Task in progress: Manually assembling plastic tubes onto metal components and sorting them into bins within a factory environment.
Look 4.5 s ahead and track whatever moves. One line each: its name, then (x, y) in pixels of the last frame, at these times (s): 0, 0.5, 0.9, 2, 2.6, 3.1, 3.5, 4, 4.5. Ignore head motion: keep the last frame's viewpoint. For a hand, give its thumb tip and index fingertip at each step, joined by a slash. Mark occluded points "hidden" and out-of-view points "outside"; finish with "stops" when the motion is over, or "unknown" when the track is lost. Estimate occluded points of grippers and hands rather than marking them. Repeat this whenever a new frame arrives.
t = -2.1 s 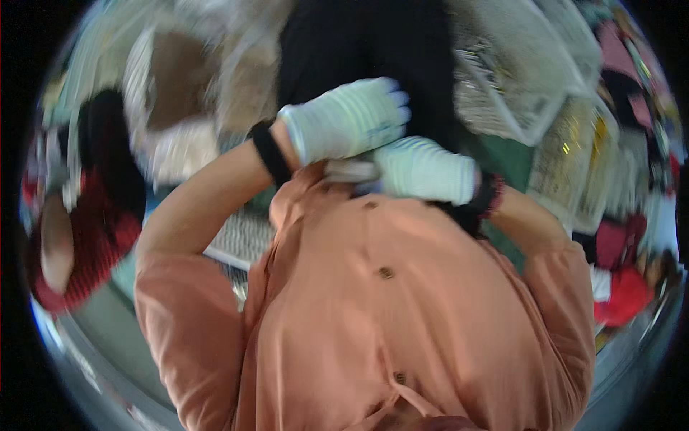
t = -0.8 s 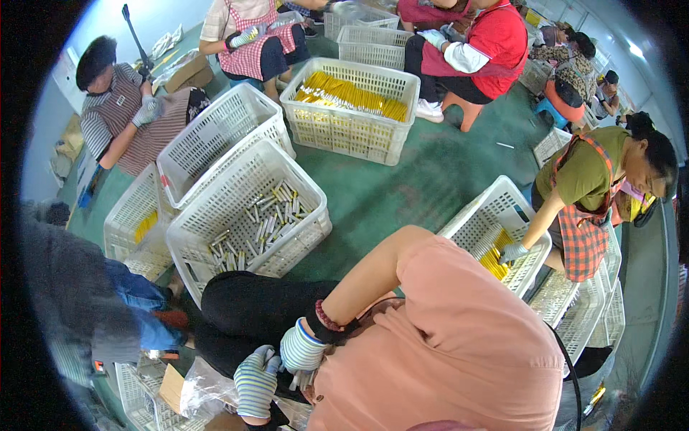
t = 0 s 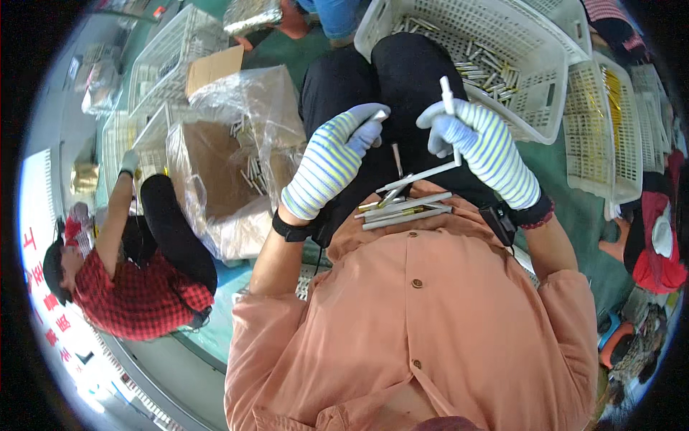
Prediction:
white plastic tube: (451, 121) (436, 101) (423, 88) (410, 164) (311, 135) (366, 105) (368, 250) (401, 249) (395, 229)
silver and gold metal component: (378, 116) (386, 133) (350, 103) (392, 169) (293, 174) hidden hidden hidden hidden
white plastic tube: hidden hidden hidden hidden hidden (398, 138) (419, 150) (420, 162) (395, 185)
silver and gold metal component: hidden hidden hidden hidden hidden (381, 133) (377, 166) (380, 178) (374, 191)
left hand: (374, 125)/(383, 113) (390, 138)/(383, 121) (363, 114)/(366, 95) (380, 180)/(387, 156) (317, 173)/(316, 160) (391, 165)/(384, 136) (350, 180)/(360, 162) (372, 194)/(373, 171) (367, 204)/(367, 182)
right hand: (438, 118)/(425, 125) (427, 98)/(412, 103) (416, 94)/(407, 86) (424, 173)/(414, 152) (416, 183)/(411, 178) (400, 164)/(391, 149) (436, 160)/(426, 139) (432, 170)/(426, 146) (396, 178)/(390, 164)

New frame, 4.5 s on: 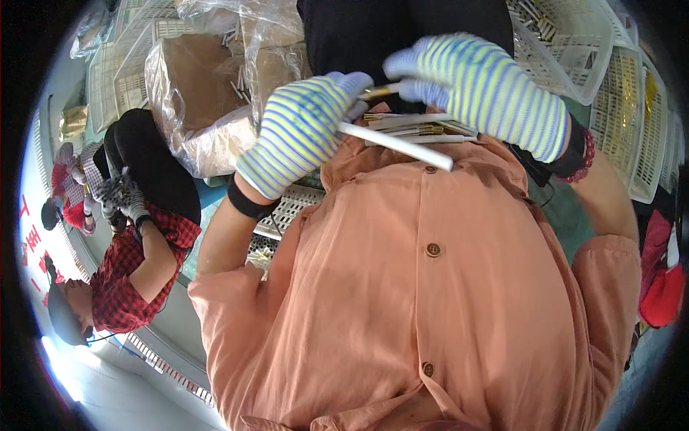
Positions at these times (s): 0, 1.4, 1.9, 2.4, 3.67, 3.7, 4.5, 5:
white plastic tube: (393, 144) hidden (296, 80) (315, 78) (317, 120) (324, 117) (343, 119) (227, 182)
silver and gold metal component: hidden hidden hidden (306, 137) hidden hidden hidden (268, 211)
white tube with metal tip: hidden hidden hidden hidden hidden hidden (340, 133) (269, 191)
bunch of white tubes and metal components: (420, 128) (396, 150) (374, 132) (367, 150) (380, 146) (380, 144) (398, 129) (380, 129)
left hand: (361, 108)/(364, 83) (319, 119)/(332, 118) (335, 119)/(341, 114) (335, 131)/(348, 131) (317, 160)/(315, 154) (324, 154)/(322, 149) (343, 157)/(345, 160) (264, 190)/(274, 180)
right hand: (403, 78)/(397, 62) (390, 152)/(385, 134) (389, 134)/(398, 121) (380, 158)/(393, 149) (391, 166)/(394, 151) (390, 163)/(393, 148) (403, 153)/(411, 141) (395, 151)/(398, 132)

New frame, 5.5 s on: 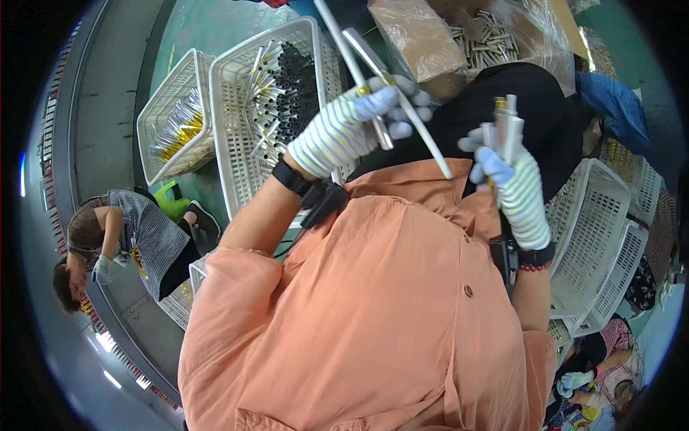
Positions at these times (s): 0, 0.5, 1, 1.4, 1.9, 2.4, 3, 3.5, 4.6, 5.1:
white plastic tube: (342, 48) (413, 104) (232, 126) hidden hidden hidden hidden hidden hidden hidden
white tube with metal tip: (399, 99) (424, 128) hidden hidden hidden hidden hidden hidden hidden hidden
bunch of white tubes and metal components: (504, 138) (480, 152) (478, 132) (476, 138) (537, 148) (540, 152) (547, 190) (577, 282) (385, 272) (399, 280)
white crate of assembled tubes: (277, 113) (277, 113) (277, 113) (277, 113) (289, 123) (280, 128) (291, 139) (298, 83) hidden hidden
left hand: (388, 87)/(411, 87) (353, 108)/(354, 87) (264, 143)/(275, 148) (276, 172)/(283, 174) (258, 211)/(265, 209) (263, 214)/(267, 210) (235, 201)/(231, 197) (271, 71)/(275, 62) unknown
right hand: (483, 148)/(476, 138) (465, 173)/(464, 172) (464, 145)/(460, 147) (466, 151)/(457, 151) (541, 126)/(531, 119) (542, 132)/(532, 124) (550, 180)/(539, 169) (584, 275)/(580, 267) (368, 260)/(364, 254) (376, 286)/(372, 284)

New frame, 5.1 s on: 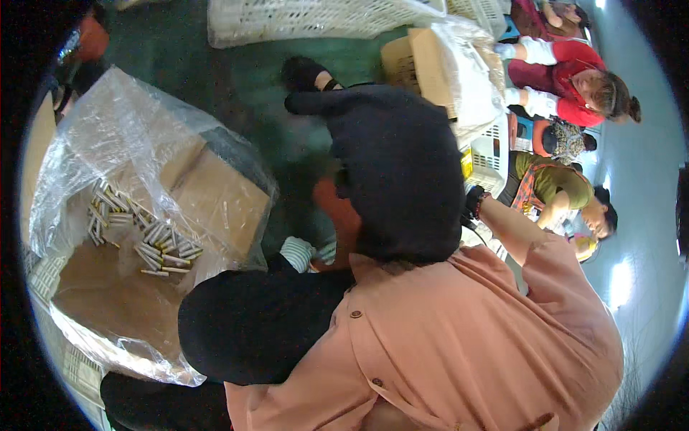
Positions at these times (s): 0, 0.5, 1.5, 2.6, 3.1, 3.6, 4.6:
bunch of white tubes and metal components: (416, 173) (431, 168) (453, 113) (333, 314) (365, 296) (361, 273) (350, 275)
plastic-lined cardboard box of white tubes: (447, 78) (447, 78) (447, 78) (447, 78) (447, 78) (447, 78) (453, 64)
right hand: (426, 186)/(423, 185) (421, 178)/(423, 178) (450, 105)/(436, 103) (356, 319)/(329, 313) (419, 221)/(375, 225) outside (410, 81)/(420, 70)

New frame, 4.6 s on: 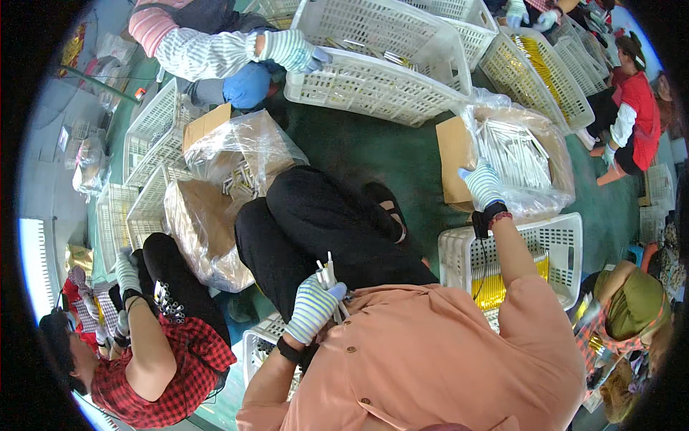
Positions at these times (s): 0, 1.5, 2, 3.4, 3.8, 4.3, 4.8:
right hand: (462, 171)/(479, 164) (461, 174)/(470, 172) (460, 172)/(472, 172) (460, 172)/(472, 173) (459, 175)/(470, 174) (459, 177)/(468, 178) (378, 127)/(385, 124)

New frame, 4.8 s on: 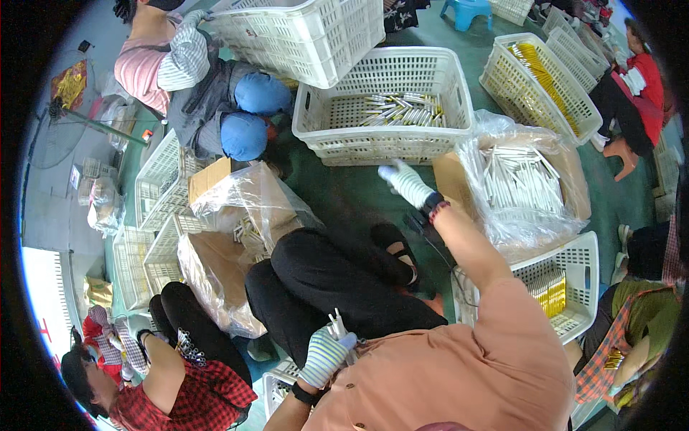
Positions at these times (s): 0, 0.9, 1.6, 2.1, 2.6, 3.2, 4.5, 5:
plastic-lined cardboard box of white tubes: (517, 183) (517, 183) (521, 179) (518, 172) (513, 170) (486, 171) stops
right hand: (378, 169)/(385, 163) (436, 122)/(450, 107) (467, 213)/(481, 209) (469, 212)/(484, 212) (452, 158)/(460, 161) (565, 183)/(574, 175) (549, 195)/(532, 198) (550, 203)/(538, 204)

